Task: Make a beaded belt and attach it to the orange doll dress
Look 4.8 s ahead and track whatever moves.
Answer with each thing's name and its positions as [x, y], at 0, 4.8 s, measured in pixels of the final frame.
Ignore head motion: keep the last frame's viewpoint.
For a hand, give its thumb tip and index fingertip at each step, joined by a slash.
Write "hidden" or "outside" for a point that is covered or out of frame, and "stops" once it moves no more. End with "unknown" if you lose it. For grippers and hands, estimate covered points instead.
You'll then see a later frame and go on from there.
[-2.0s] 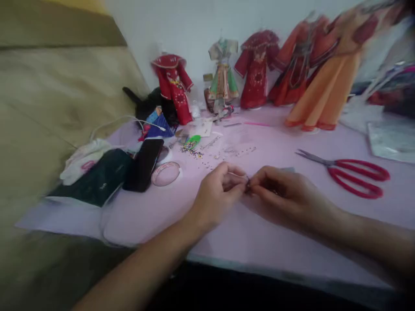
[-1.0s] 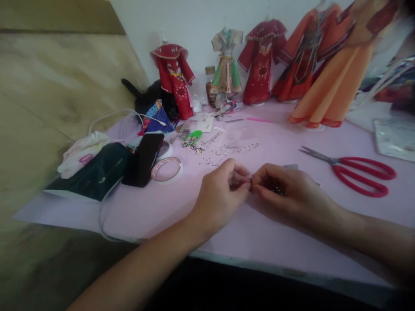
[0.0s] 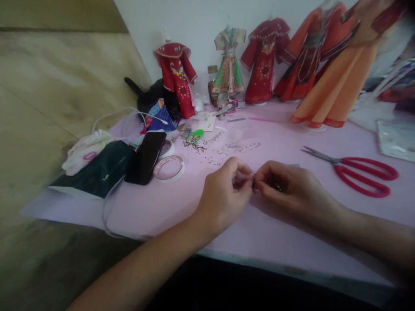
right hand: [259, 186]/[260, 190] [213, 155]/[203, 156]

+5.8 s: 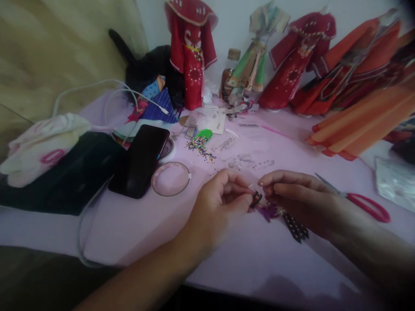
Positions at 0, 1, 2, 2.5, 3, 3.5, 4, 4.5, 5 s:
tiny gold bead: [261, 183] [271, 190] hidden hidden hidden hidden hidden hidden hidden
right hand: [272, 187]/[261, 184] [272, 193]/[269, 195] [278, 189]/[272, 194] [275, 186]/[274, 199] [271, 186]/[269, 196] [273, 190]/[272, 195] [274, 189]/[274, 194] [278, 183]/[276, 189] [271, 244]/[251, 235]

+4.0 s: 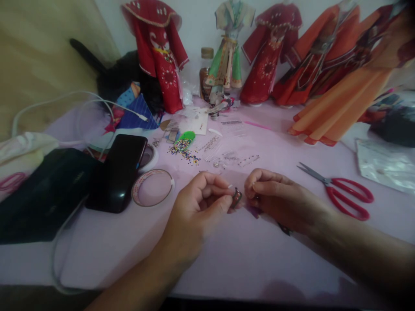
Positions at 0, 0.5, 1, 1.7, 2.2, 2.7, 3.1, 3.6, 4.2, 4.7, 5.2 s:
right hand: [252, 186]/[254, 192] [256, 180]/[255, 185] [257, 243]/[237, 236] [257, 232]/[244, 227] [265, 209]/[262, 208] [245, 228]/[236, 228] [258, 241]/[237, 231] [263, 221]/[252, 222] [270, 228]/[249, 220] [269, 244]/[247, 231] [275, 212]/[261, 200]

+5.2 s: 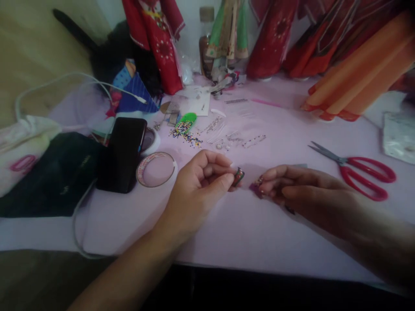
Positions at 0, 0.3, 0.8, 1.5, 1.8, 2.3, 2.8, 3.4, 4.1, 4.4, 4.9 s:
small dark green and orange beaded fabric strip: [238, 177] [248, 187] [250, 190] [251, 189] [252, 187] [252, 187] [252, 186] [253, 185] [228, 164] stops
tiny gold bead: [259, 181] [263, 178] [263, 177] [282, 178] [291, 179] [297, 179] hidden hidden hidden hidden hidden
left hand: [236, 175]/[230, 167] [247, 184]/[240, 175] [249, 188]/[241, 179] [248, 187]/[241, 178] [249, 186]/[242, 179] [250, 186]/[244, 183] [251, 187]/[246, 184] [251, 186]/[246, 182] [224, 163]/[218, 157] [220, 160]/[217, 156] [219, 160]/[216, 156]
right hand: [279, 191]/[264, 179] [283, 186]/[264, 175] [283, 195]/[264, 173] [284, 184]/[267, 169] [292, 183]/[273, 165] [297, 186]/[285, 169] [296, 183]/[293, 175] [302, 176]/[278, 159] [249, 156]/[227, 159] [258, 145]/[238, 146] [264, 165]/[249, 163]

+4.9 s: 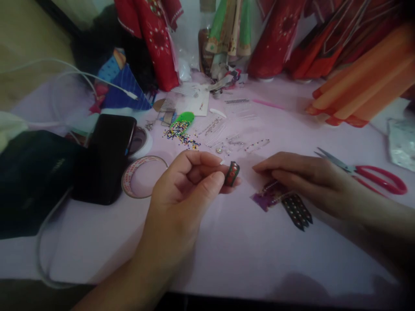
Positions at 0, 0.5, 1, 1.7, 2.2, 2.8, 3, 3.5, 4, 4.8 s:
left hand: [222, 172]/[218, 166] [222, 174]/[218, 167] [225, 173]/[221, 167] [234, 175]/[226, 171] stops
right hand: [271, 175]/[253, 171] [257, 197]/[242, 186] [276, 179]/[266, 178] [287, 197]/[281, 190] [288, 189]/[280, 190] [285, 188]/[279, 191] [282, 187]/[276, 192] [281, 179]/[278, 191] [282, 187]/[274, 192] [284, 186]/[277, 193]

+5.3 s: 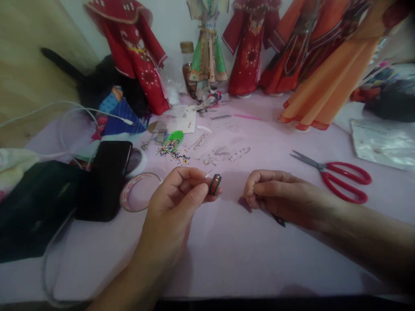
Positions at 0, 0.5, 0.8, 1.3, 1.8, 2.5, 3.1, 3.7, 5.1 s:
right hand: [251, 190]/[251, 196] [251, 191]/[249, 195] [250, 190]/[247, 196] [252, 178]/[237, 188] unknown

